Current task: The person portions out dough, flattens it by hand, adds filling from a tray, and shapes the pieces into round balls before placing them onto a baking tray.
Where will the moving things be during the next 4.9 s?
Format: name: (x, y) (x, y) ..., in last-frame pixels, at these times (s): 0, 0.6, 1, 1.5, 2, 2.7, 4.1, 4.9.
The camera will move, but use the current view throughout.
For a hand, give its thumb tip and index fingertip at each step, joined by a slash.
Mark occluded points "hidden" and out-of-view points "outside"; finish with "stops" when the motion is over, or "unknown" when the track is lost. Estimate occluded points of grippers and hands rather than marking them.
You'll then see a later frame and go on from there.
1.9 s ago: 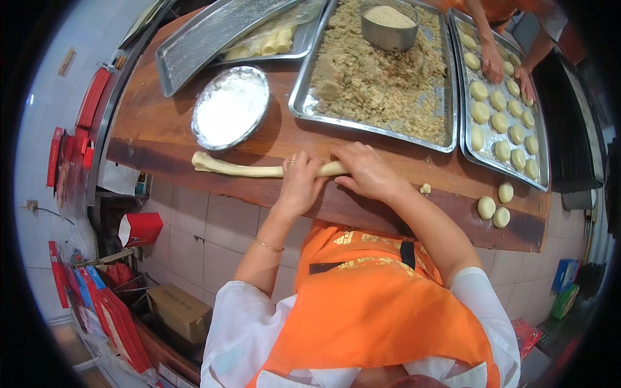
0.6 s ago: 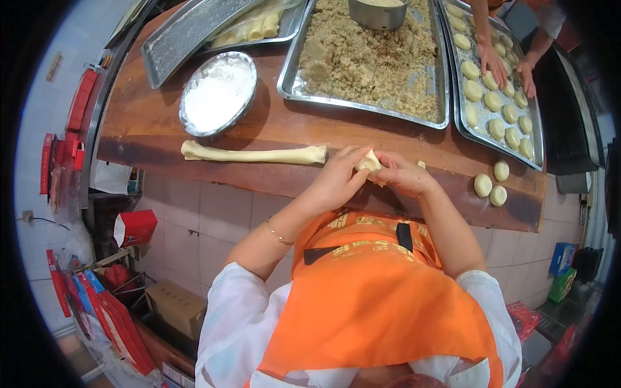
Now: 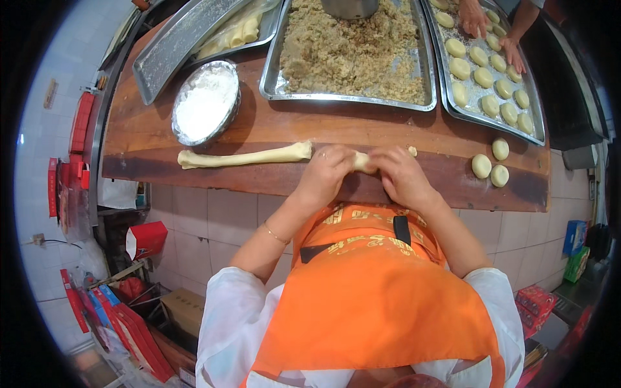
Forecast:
portion of pale dough: (361, 162) (355, 162) (358, 165) (361, 168) (363, 151) (365, 127) (402, 146) (357, 154)
left hand: (342, 164)/(350, 163) (349, 162)/(352, 149) (388, 141)/(385, 116) (392, 135)/(397, 116) (387, 148)/(394, 121) (369, 134)/(370, 127) (399, 147)/(406, 137) (348, 145)/(352, 138)
right hand: (384, 171)/(375, 161) (371, 164)/(369, 158) (418, 132)/(414, 119) (444, 140)/(440, 132) (446, 154)/(441, 148) (458, 170)/(455, 164) (448, 144)/(446, 136) (414, 66)/(410, 60)

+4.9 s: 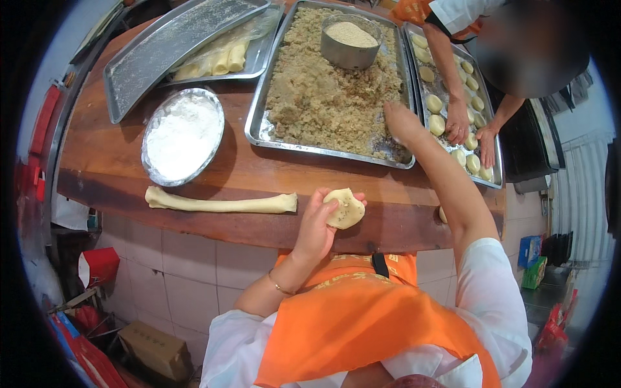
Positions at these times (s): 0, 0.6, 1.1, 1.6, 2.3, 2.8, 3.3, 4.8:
portion of pale dough: (343, 209) (336, 210) (328, 214) (331, 187) (335, 166) (334, 157) (348, 127) (344, 133)
lump of brown filling: hidden hidden hidden hidden (370, 110) (369, 109) (354, 112) (342, 131)
left hand: (335, 200)/(338, 192) (325, 202)/(327, 193) (319, 206)/(320, 198) (326, 179)/(332, 165) (332, 156)/(336, 142) (331, 146)/(336, 135) (332, 111)/(341, 108) (324, 110)/(339, 109)
right hand: (391, 118)/(388, 111) (399, 154)/(397, 150) (349, 138)/(351, 111) (366, 100)/(364, 105) (369, 86)/(359, 100) (377, 87)/(370, 104) (349, 116)/(348, 97) (353, 115)/(360, 93)

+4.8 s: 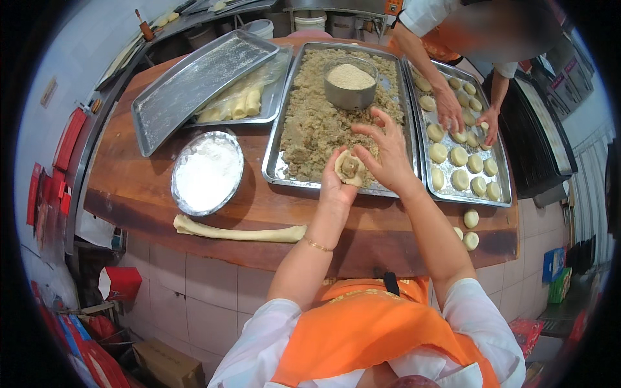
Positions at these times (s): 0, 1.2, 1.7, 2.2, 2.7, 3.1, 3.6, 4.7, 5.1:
portion of pale dough: (350, 169) (344, 173) (352, 178) (349, 179) (345, 182) (344, 172) (351, 183) (385, 202) (397, 213)
lump of brown filling: (349, 167) hidden hidden hidden hidden (344, 171) (351, 183) hidden hidden
left hand: (332, 149)/(346, 147) (336, 153)/(343, 153) (334, 157)/(346, 157) (339, 158)/(349, 162) (335, 165)/(345, 169) (327, 156)/(343, 160) (333, 167)/(351, 168) (366, 198)/(386, 188) (373, 200)/(393, 195)
right hand: (354, 153)/(360, 132) (341, 172)/(338, 143) (346, 176)/(340, 150) (346, 179)/(336, 155) (346, 184)/(330, 161) (368, 155)/(365, 128) (352, 200)/(340, 168) (380, 202)/(371, 162) (387, 212)/(371, 202)

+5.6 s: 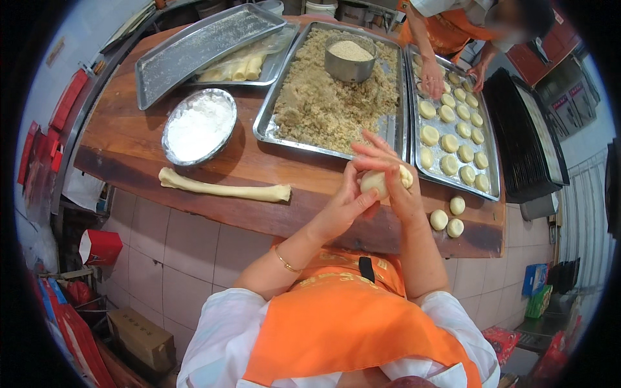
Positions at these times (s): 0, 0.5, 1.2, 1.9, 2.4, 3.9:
portion of pale dough: (378, 183) (377, 185) (377, 186) (365, 180) (354, 172) (357, 211)
left hand: (362, 177)/(382, 169) (369, 185)/(385, 174) (373, 186)/(385, 166) (360, 169)/(375, 166) (353, 167)/(364, 158) (368, 224)/(366, 203)
right hand: (397, 165)/(358, 164) (406, 166)/(357, 161) (404, 165)/(357, 171) (375, 166)/(384, 164) (383, 170)/(385, 162) (374, 219)/(368, 209)

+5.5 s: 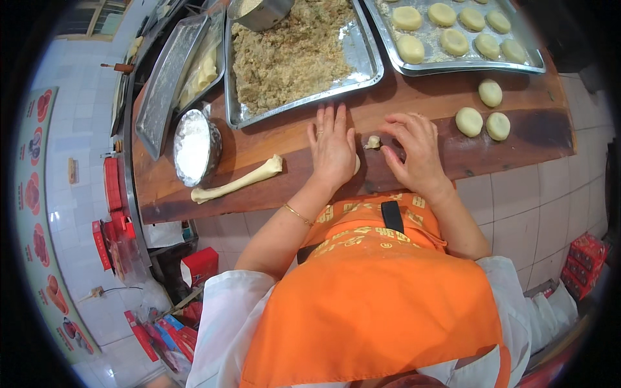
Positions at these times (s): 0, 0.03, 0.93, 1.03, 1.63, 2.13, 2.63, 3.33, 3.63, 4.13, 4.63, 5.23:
portion of pale dough: (353, 164) (354, 164) (349, 145) (360, 145) (448, 97) stops
portion of pale dough: hidden hidden hidden hidden hidden hidden hidden (283, 148) (311, 160) (326, 164) (325, 167) (325, 170)
small dough scrap: (373, 143) (373, 143) (373, 143) (373, 143) (373, 143) (373, 143) (373, 143) (373, 143) (373, 143) (343, 151) hidden hidden
left hand: (350, 131)/(340, 105) (350, 130)/(341, 105) (326, 132)/(356, 130) (328, 125)/(368, 125) (308, 147)/(323, 135) (276, 182)/(263, 161) (269, 178)/(264, 170) (278, 176)/(268, 161) (304, 166)/(294, 151) (318, 165)/(313, 158) (335, 137)/(328, 113) (353, 130)/(349, 99)
right hand: (389, 148)/(386, 128) (389, 148)/(387, 129) (371, 169)/(367, 130) (367, 167)/(361, 127) (448, 103)/(455, 84) (318, 158)/(311, 149) (269, 174)/(267, 162) (291, 159)/(280, 148) (336, 164)/(310, 146) (354, 155)/(347, 144) (328, 115)/(316, 107) (364, 98)/(353, 92)

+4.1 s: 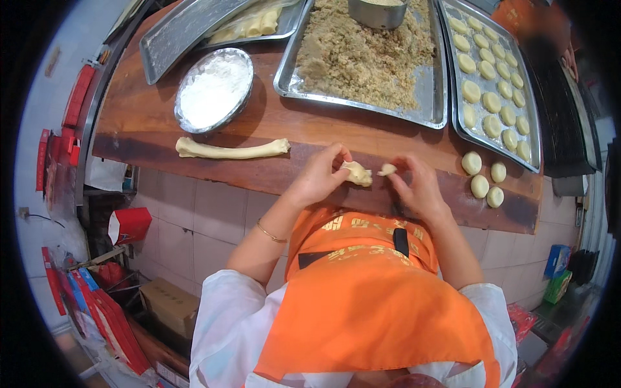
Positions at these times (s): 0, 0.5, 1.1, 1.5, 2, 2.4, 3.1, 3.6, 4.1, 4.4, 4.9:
portion of pale dough: (357, 174) (356, 176) (354, 179) hidden hidden hidden hidden (365, 175) (357, 167) (357, 147) (370, 94)
lump of brown filling: hidden hidden hidden hidden hidden hidden hidden (398, 71) (406, 65) (404, 73) (411, 69)
left hand: (349, 171)/(346, 163) (380, 153)/(385, 131) (394, 155)/(401, 127) (387, 176)/(397, 142) (392, 172)/(395, 142) (394, 172)/(393, 144) (392, 167)/(391, 143) (362, 182)/(366, 157) (356, 166)/(349, 161) (358, 131)/(364, 132) (362, 75)/(370, 78)
right hand: (391, 177)/(390, 165) (397, 134)/(393, 122) (432, 137)/(427, 127) (427, 143)/(425, 134) (382, 93)/(389, 76) (381, 100)/(384, 87) (389, 60)/(393, 65) (394, 55)/(395, 74) (415, 49)/(397, 52) (409, 54)/(401, 70) (415, 49)/(403, 58)

